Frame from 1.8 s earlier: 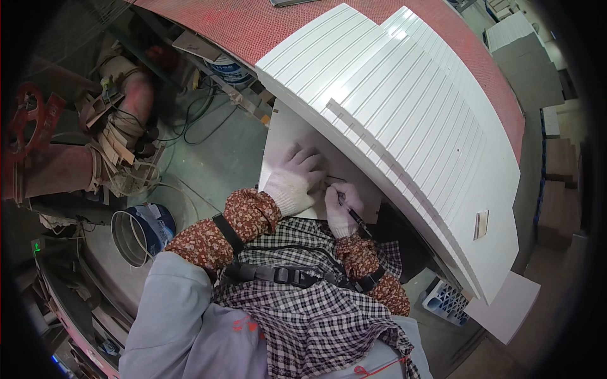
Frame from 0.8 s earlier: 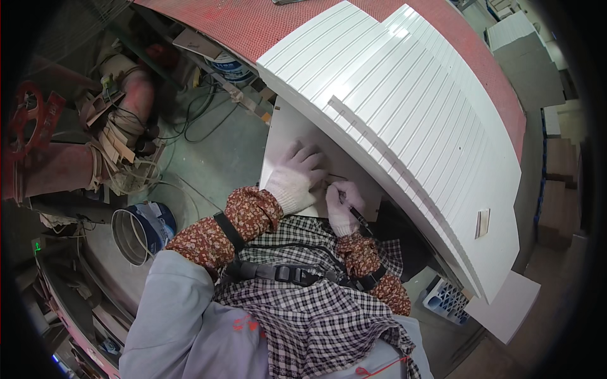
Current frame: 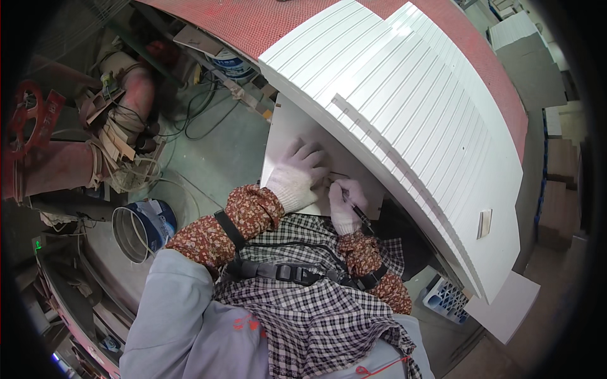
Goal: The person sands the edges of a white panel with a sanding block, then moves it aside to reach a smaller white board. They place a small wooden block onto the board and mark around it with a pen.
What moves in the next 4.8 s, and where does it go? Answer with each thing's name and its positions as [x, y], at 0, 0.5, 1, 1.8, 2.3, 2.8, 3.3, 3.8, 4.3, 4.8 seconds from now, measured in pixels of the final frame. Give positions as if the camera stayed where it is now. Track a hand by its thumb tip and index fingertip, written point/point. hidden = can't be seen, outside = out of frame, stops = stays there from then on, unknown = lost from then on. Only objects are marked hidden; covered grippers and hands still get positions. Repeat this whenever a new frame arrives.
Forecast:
black pen: [357, 208] [356, 209] [356, 208] [356, 208] [357, 209] [357, 210] [357, 210] [359, 209] [350, 228] [338, 246]
right hand: [331, 185]/[334, 183] [331, 185]/[335, 183] [332, 185]/[334, 185] [333, 184]/[335, 184] [334, 185]/[336, 185] [336, 186]/[337, 185] [336, 186]/[338, 186] [336, 186]/[338, 185] [350, 205]/[356, 193] [342, 252]/[332, 233]

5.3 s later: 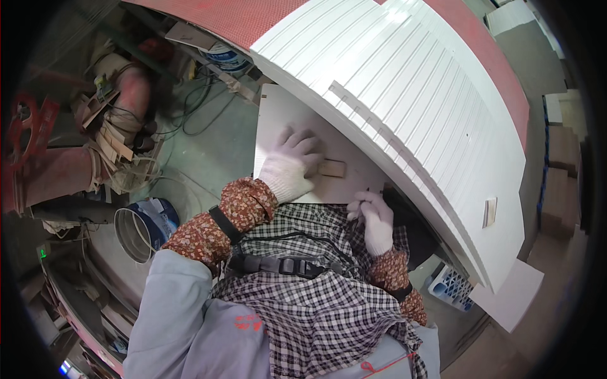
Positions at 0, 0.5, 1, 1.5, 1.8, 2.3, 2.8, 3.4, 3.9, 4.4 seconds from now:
black pen: [358, 214] [358, 199] [347, 192] [335, 185] [338, 182] [328, 174] [327, 174] [321, 174] [317, 178] [313, 186]
right hand: [362, 205]/[354, 197] [370, 195]/[362, 183] [363, 195]/[361, 180] [352, 193]/[357, 177] [347, 188]/[349, 181] [331, 194]/[321, 199] [329, 187]/[313, 193] [325, 197]/[309, 193] [322, 200]/[309, 194] [318, 202]/[307, 196]

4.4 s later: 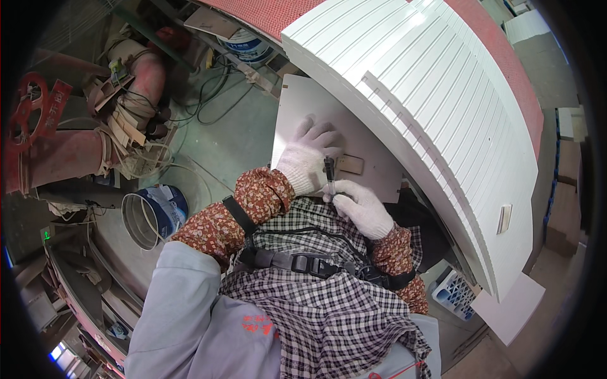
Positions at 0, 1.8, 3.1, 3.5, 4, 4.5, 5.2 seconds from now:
black pen: [331, 182] [366, 161] [355, 177] [347, 173] [347, 165] [348, 165] [340, 178]
small wooden block: [350, 164] [343, 179] [342, 178] [339, 180] [337, 177] stops
left hand: [328, 175]/[338, 153] [325, 171]/[336, 163] [326, 172]/[335, 162] [327, 181]/[335, 160] [332, 175]/[335, 162] [335, 175]/[338, 161] [333, 186]/[337, 162]
right hand: [335, 199]/[324, 192] [364, 178]/[358, 186] [350, 195]/[353, 187] [345, 195]/[353, 187] [341, 192]/[340, 186] [346, 189]/[332, 184] [338, 199]/[334, 196]

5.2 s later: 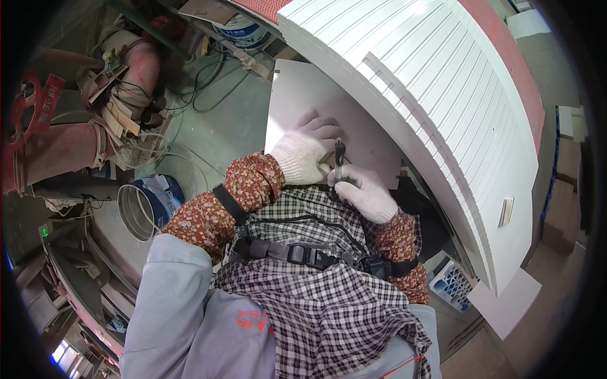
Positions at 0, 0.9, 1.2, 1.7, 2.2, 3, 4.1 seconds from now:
small white board: [332, 130] [325, 127] [315, 127] [314, 127] [300, 128] [277, 141] [287, 138]
black pen: [339, 165] [352, 144] [381, 159] hidden hidden hidden hidden
small wooden block: [332, 166] [342, 163] [368, 163] hidden hidden hidden hidden
left hand: [331, 174]/[335, 149] [315, 155]/[328, 143] [299, 150]/[309, 134] [281, 121]/[238, 94] [249, 118]/[233, 119] [218, 134]/[203, 135] [224, 135]/[212, 136]
right hand: [336, 187]/[332, 184] [347, 172]/[356, 168] [369, 170]/[368, 175] [399, 159]/[401, 164] [402, 164]/[406, 158] [395, 170]/[395, 163] [410, 174]/[417, 177]

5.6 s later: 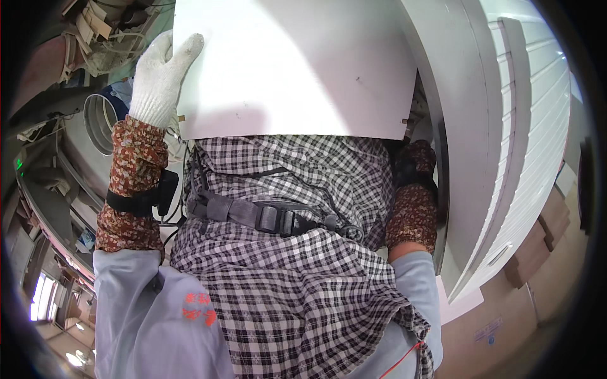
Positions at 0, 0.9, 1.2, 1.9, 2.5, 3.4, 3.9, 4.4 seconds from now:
right hand: [423, 112]/[412, 111] [408, 111]/[402, 117] [419, 117]/[418, 119] [408, 117]/[410, 119] [415, 110]/[409, 115] [411, 110]/[406, 116] [413, 115]/[415, 120] [424, 124]/[419, 128]

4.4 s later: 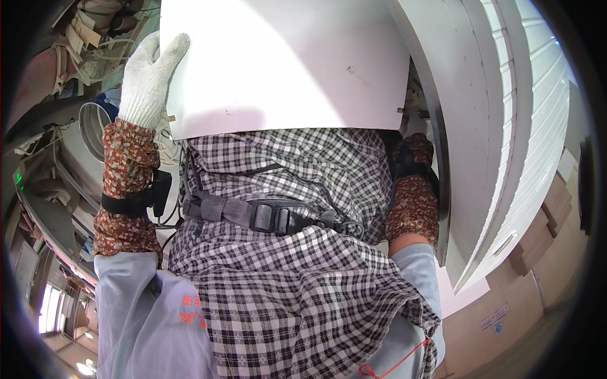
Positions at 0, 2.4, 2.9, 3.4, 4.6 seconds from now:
small white board: [285, 53] [315, 40] [391, 69] hidden hidden
left hand: [186, 36]/[182, 34] [228, 10]/[231, 4] [348, 19]/[340, 0] [348, 8]/[346, 6] [360, 38]/[356, 25]
right hand: [431, 114]/[425, 118] [393, 94]/[401, 82] [430, 106]/[415, 112] [435, 129]/[424, 132] [405, 100]/[406, 101]

